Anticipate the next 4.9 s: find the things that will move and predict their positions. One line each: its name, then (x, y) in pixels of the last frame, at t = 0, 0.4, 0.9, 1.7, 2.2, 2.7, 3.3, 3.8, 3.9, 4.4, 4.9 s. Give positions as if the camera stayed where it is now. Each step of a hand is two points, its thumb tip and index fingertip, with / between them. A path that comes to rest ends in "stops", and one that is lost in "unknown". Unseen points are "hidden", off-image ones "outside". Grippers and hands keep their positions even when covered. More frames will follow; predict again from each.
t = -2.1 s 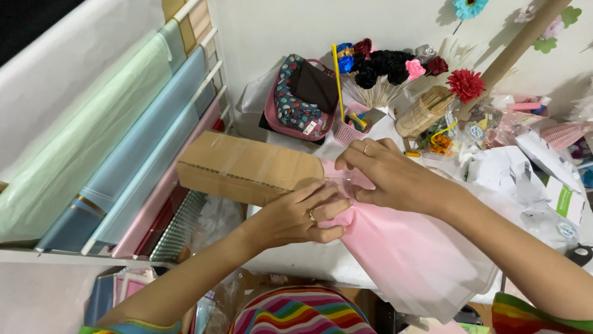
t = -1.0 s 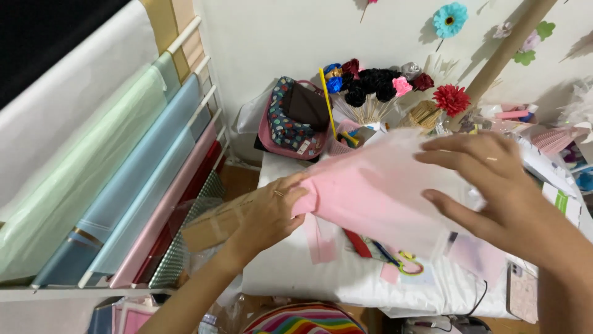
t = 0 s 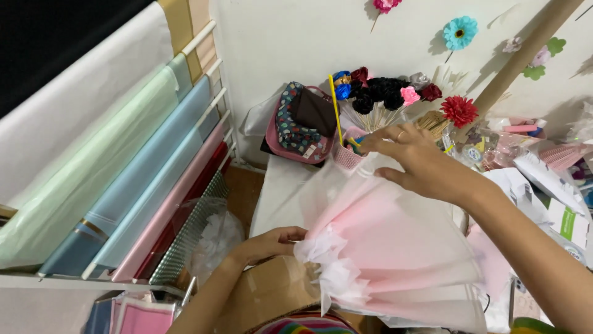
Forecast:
cardboard bouquet base with pleated pink paper: (335, 264) (334, 285) (334, 276) (266, 183) (268, 200) (273, 219) (280, 219) (280, 219) (280, 219) (283, 221) (286, 221)
folded pink gradient paper sheet: (343, 199) (352, 227) (344, 223) (199, 172) (221, 185) (229, 208) (241, 212) (239, 211) (239, 212) (240, 216) (244, 215)
left hand: (301, 250)/(314, 237) (302, 269)/(316, 256) (298, 263)/(312, 251) (252, 203)/(251, 192) (262, 221)/(250, 215) (272, 252)/(260, 236) (274, 258)/(270, 245) (277, 260)/(272, 244) (277, 261)/(272, 244) (282, 249)/(265, 245) (273, 258)/(269, 253)
right hand: (380, 170)/(365, 153) (384, 179)/(377, 179) (379, 194)/(375, 198) (339, 227)/(334, 211) (292, 239)/(300, 228) (298, 251)/(302, 248) (290, 260)/(282, 245) (288, 263)/(280, 249) (289, 262)/(280, 249) (339, 251)/(339, 239) (327, 256)/(326, 245)

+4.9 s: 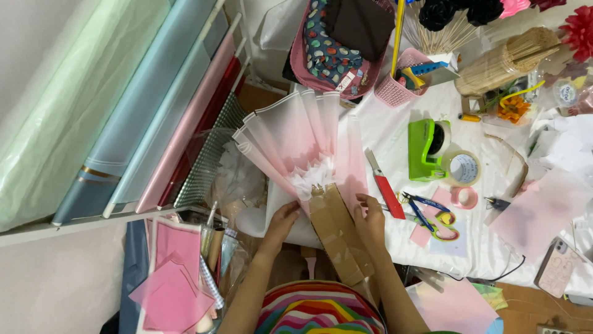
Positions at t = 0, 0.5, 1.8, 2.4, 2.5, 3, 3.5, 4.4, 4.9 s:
cardboard bouquet base with pleated pink paper: (313, 176) (313, 176) (313, 176) (313, 176) (313, 176) (313, 176) (313, 176) (324, 176) (358, 154)
folded pink gradient paper sheet: (264, 167) (264, 167) (273, 160) (272, 159) (270, 161) (268, 161) (265, 188) (271, 187) (301, 152)
red utility knife: (385, 188) (379, 182) (323, 221) (325, 223) (324, 221) (325, 222) (377, 212) (385, 203) hidden
left hand: (300, 210)/(295, 201) (311, 216)/(311, 213) (307, 194)/(310, 196) (306, 195)/(309, 196) (306, 195)/(309, 197) (307, 197)/(309, 199) (287, 205)/(280, 203) (289, 200)/(283, 190) (309, 194)/(304, 183)
right hand: (358, 208)/(358, 196) (380, 194)/(390, 179) (324, 231)/(326, 228) (326, 229)/(326, 229) (326, 229)/(327, 230) (326, 229)/(327, 227) (373, 210)/(379, 203) (312, 205)/(351, 179) (368, 202)/(369, 184)

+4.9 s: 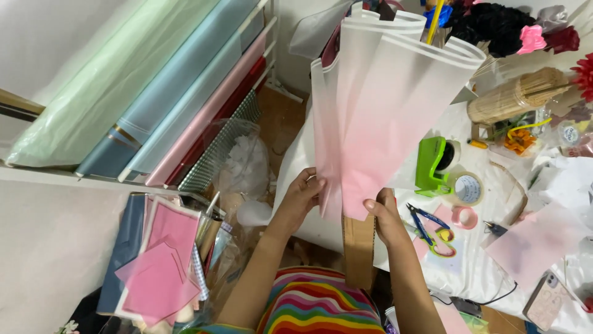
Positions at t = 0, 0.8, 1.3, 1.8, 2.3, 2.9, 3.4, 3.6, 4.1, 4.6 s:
cardboard bouquet base with pleated pink paper: (371, 158) (362, 158) (389, 149) (384, 155) (381, 150) (374, 151) (370, 148) (377, 150) (349, 170) (342, 173)
folded pink gradient paper sheet: (325, 139) (333, 158) (308, 155) (323, 245) (336, 244) (343, 247) (349, 250) (341, 243) (271, 187) (301, 164)
left hand: (325, 181)/(320, 171) (321, 187)/(328, 178) (269, 170)/(279, 167) (326, 221)/(338, 179) (338, 221)/(349, 174) (337, 215)/(346, 172) (350, 226)/(365, 180) (343, 219)/(350, 170) (225, 192)/(224, 158) (300, 189)/(304, 150)
right hand: (372, 206)/(375, 191) (352, 188)/(385, 164) (377, 191)/(391, 174) (375, 198)/(374, 169) (366, 195)/(373, 169) (360, 190)/(386, 167) (357, 185)/(389, 164) (358, 184)/(391, 165) (335, 205)/(370, 184) (364, 196)/(365, 190)

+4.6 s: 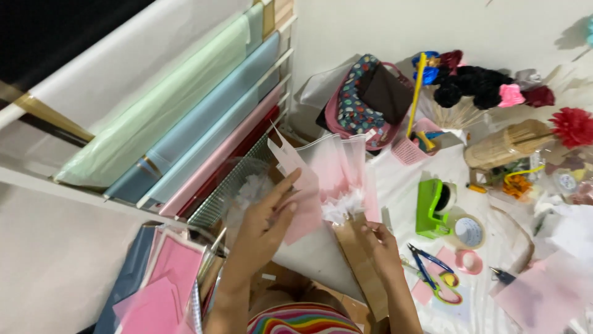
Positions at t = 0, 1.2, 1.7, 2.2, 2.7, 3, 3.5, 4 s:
folded pink gradient paper sheet: (296, 186) (484, 275) (442, 238) (437, 253) (423, 249) (403, 206) (353, 180) (298, 215)
left hand: (295, 207)/(300, 174) (468, 326)/(475, 315) (437, 272)/(432, 277) (448, 323)/(437, 303) (439, 296)/(425, 281) (419, 237)/(414, 230) (383, 204)/(371, 198) (330, 237)/(320, 231)
right hand: (363, 230)/(365, 224) outside (438, 317)/(451, 312) (430, 319)/(430, 323) (417, 305)/(417, 305) (386, 297)/(382, 301) (439, 238)/(440, 243) (434, 226)/(436, 236)

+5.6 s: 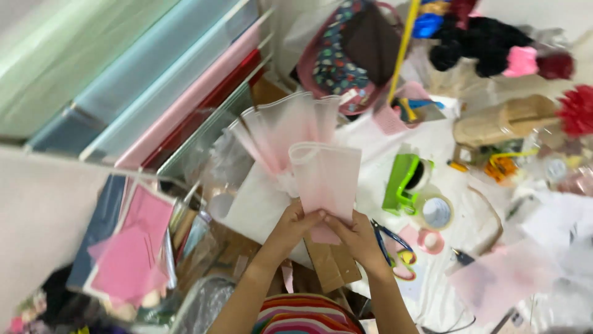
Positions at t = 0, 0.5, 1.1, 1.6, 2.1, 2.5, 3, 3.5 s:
folded pink gradient paper sheet: (326, 188) (348, 218) outside outside (448, 285) (439, 274) (394, 283) (394, 305)
left hand: (325, 209)/(330, 198) (361, 206)/(360, 197) outside outside (505, 284)/(502, 277) (441, 308)/(442, 301) (386, 313)/(364, 292) (374, 321)/(369, 317)
right hand: (320, 219)/(321, 221) (337, 276)/(334, 284) outside outside outside/(387, 333) (388, 327)/(378, 333) (353, 324)/(348, 318) (360, 328)/(366, 318)

